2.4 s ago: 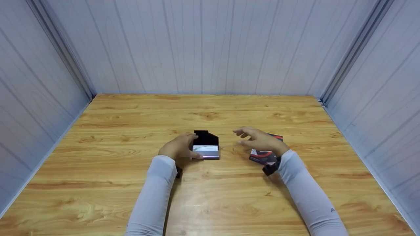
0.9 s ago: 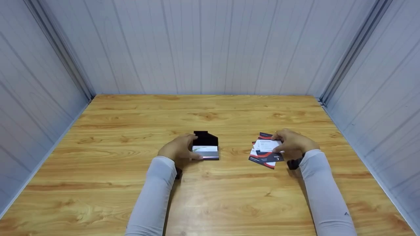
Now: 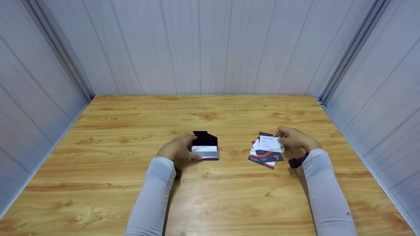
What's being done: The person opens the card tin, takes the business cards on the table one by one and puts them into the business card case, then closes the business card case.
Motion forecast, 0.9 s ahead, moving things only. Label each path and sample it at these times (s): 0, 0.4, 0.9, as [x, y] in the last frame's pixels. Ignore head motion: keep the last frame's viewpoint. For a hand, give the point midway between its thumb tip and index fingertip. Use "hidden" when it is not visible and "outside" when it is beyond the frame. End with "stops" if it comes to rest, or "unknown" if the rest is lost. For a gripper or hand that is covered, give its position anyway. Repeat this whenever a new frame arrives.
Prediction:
white business card: [271, 142] [269, 142] [258, 136]
right hand: [275, 138] [273, 136] [263, 131]

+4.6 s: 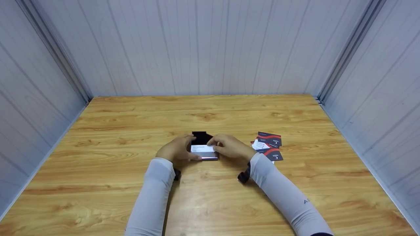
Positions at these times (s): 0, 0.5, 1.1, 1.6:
right hand: [208, 145] [207, 148] [217, 141] [238, 133]

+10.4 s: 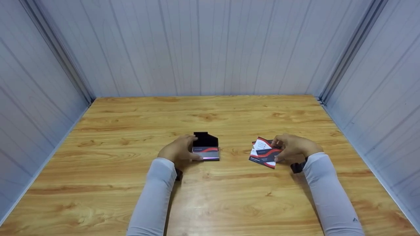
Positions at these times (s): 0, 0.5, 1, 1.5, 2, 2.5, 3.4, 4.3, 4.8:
dark business card with red stripe: [268, 155] [269, 155] [270, 154] [271, 154] [269, 152] [260, 144] [233, 141] [206, 141] [205, 145]
right hand: [272, 152] [272, 154] [274, 151] [275, 148] [272, 144] [264, 137] [239, 135] [212, 133] [211, 139]

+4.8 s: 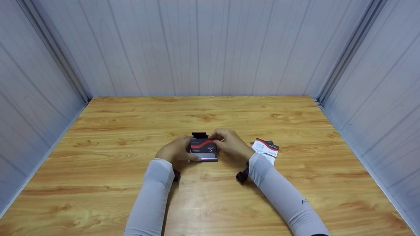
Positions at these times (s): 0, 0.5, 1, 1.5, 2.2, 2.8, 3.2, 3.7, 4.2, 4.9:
right hand: [209, 139] [210, 143] [209, 147] [208, 148] [214, 146] [229, 143] [248, 140] [262, 143] [266, 147] [266, 145]

